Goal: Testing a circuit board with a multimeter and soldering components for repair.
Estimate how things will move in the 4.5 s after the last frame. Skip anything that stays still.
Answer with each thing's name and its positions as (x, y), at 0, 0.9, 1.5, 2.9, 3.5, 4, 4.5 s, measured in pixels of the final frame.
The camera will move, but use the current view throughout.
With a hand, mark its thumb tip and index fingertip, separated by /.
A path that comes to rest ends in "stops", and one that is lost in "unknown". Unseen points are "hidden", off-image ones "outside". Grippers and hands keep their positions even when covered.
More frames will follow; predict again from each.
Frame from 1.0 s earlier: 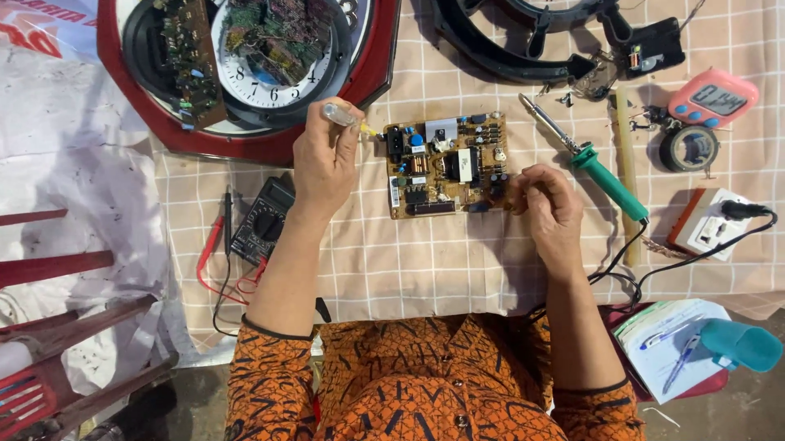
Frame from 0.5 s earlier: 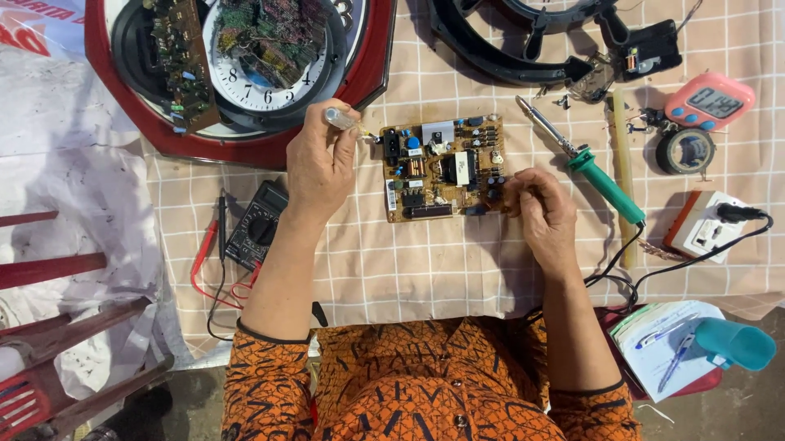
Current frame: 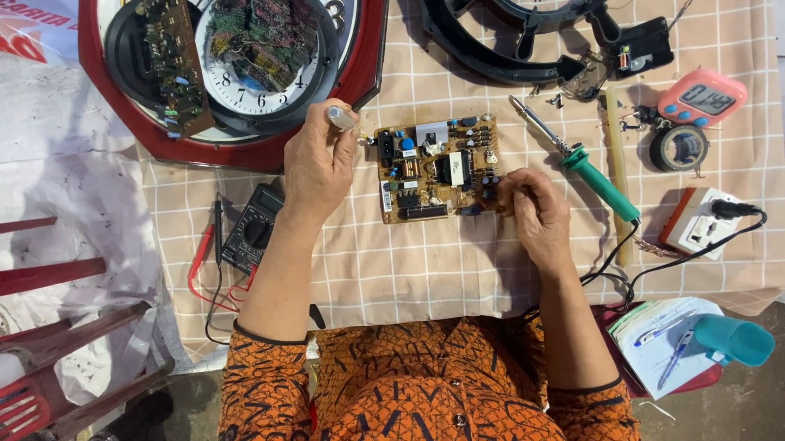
clear-handled screwdriver: (343, 120) (347, 123) (347, 125) (362, 113) (356, 111) (352, 117) (352, 119)
left hand: (355, 126)/(348, 113) (377, 113)/(367, 114) (373, 121)/(353, 111) (394, 105)/(373, 99) (376, 105)/(370, 85) (359, 109)/(365, 93) (385, 112)/(365, 95)
right hand: (519, 184)/(507, 178) (492, 209)/(487, 181) stops

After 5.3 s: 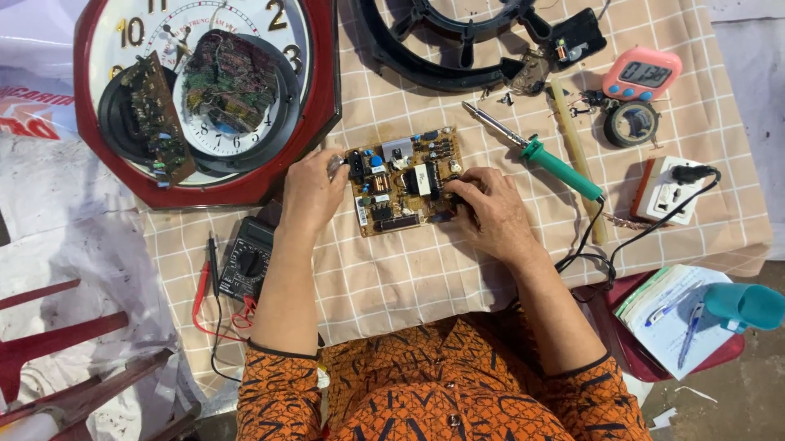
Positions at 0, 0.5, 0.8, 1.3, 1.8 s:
clear-handled screwdriver: (334, 165) (355, 179) (352, 182) (350, 184) (333, 189)
brown power supply circuit board: (406, 181) (421, 199) stops
left hand: (346, 167)/(344, 156) (361, 185)/(352, 181) (355, 189)/(363, 175) (356, 188)/(360, 183) (349, 197)/(331, 197)
right hand: (460, 207)/(447, 186) (475, 197)/(460, 192) stops

